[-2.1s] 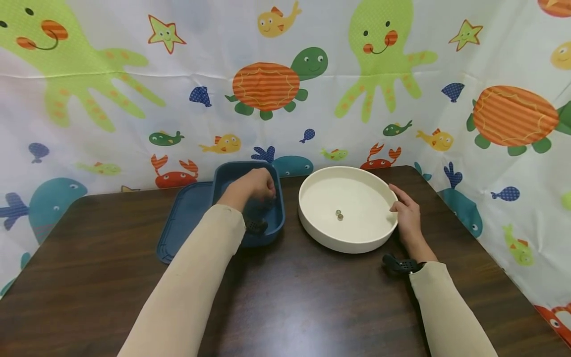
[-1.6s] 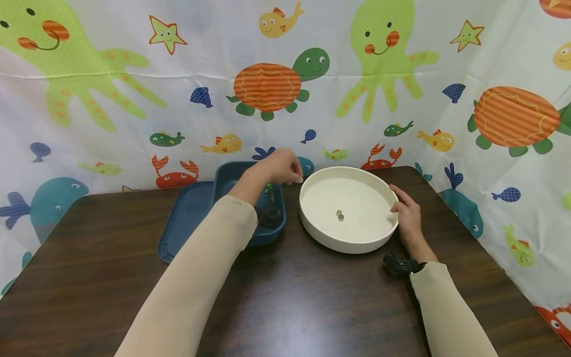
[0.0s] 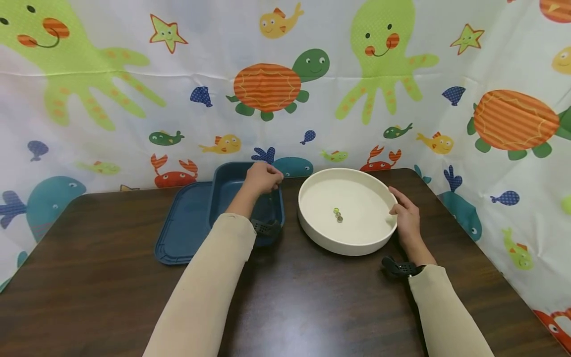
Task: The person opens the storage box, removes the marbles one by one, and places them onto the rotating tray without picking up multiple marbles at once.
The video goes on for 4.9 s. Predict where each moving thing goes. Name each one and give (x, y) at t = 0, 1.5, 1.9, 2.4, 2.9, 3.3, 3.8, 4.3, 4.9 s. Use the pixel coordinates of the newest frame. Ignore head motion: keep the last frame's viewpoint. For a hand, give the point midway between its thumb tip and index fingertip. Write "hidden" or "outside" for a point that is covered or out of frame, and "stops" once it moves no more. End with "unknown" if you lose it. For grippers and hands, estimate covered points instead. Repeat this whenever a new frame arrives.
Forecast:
left hand: (265, 178) (255, 184) (284, 176) (315, 191) (318, 205) (316, 192) (275, 175) (252, 191) (254, 195)

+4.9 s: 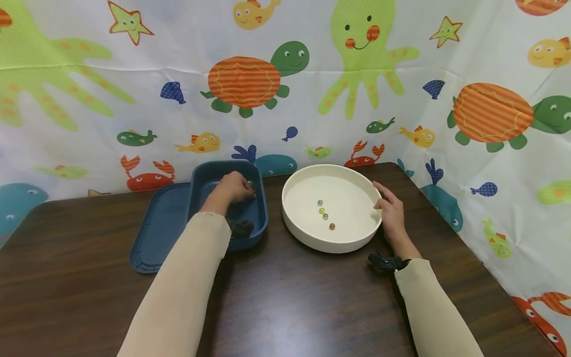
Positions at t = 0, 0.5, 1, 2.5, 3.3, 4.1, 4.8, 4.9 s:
left hand: (236, 196) (246, 170) (293, 181) (300, 179) (238, 197) (236, 207) (246, 188) (252, 188)

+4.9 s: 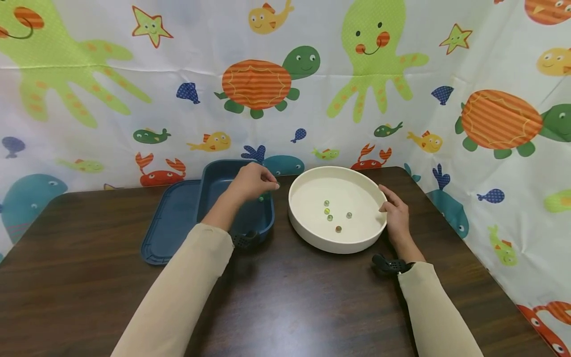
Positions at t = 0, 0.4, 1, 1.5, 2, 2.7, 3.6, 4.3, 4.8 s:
left hand: (261, 187) (290, 192) (317, 204) (314, 205) (280, 180) (246, 190) (243, 200) (260, 186) (302, 199)

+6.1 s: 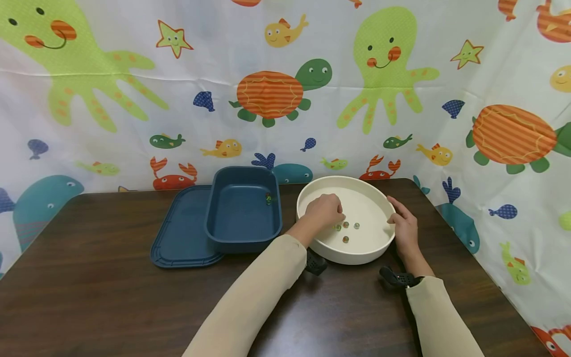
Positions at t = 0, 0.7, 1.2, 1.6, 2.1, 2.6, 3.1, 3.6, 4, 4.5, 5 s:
green glass marble: hidden hidden hidden hidden hidden hidden hidden hidden (303, 189) (339, 213) (339, 217)
left hand: (323, 215) (273, 183) (253, 196) (252, 204) (251, 196) (252, 203) (252, 203) (258, 193) (285, 192) (319, 214) (319, 218)

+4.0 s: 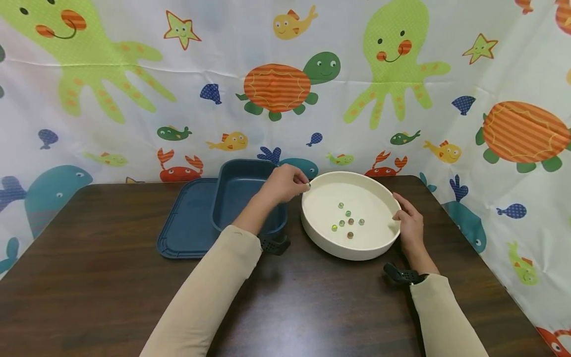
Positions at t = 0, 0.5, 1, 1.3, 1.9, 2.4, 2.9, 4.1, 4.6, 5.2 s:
green glass marble: (309, 184) (343, 209) (344, 213) stops
yellow glass marble: hidden (274, 192) (274, 192) (274, 192) (274, 192) (275, 193) hidden hidden (336, 210) (336, 210)
left hand: (290, 187) (324, 209) (323, 214) (321, 204) (265, 182) (258, 193) (259, 196) (319, 210) (317, 198) (260, 181)

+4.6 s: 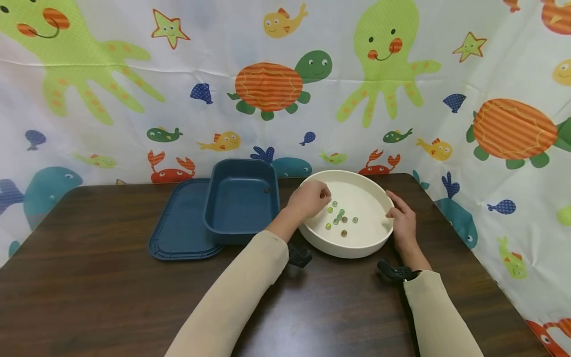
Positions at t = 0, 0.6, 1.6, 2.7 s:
dark glass marble: (267, 190) hidden (272, 186) (326, 203)
left hand: (311, 197) (253, 181) (256, 185) (308, 203)

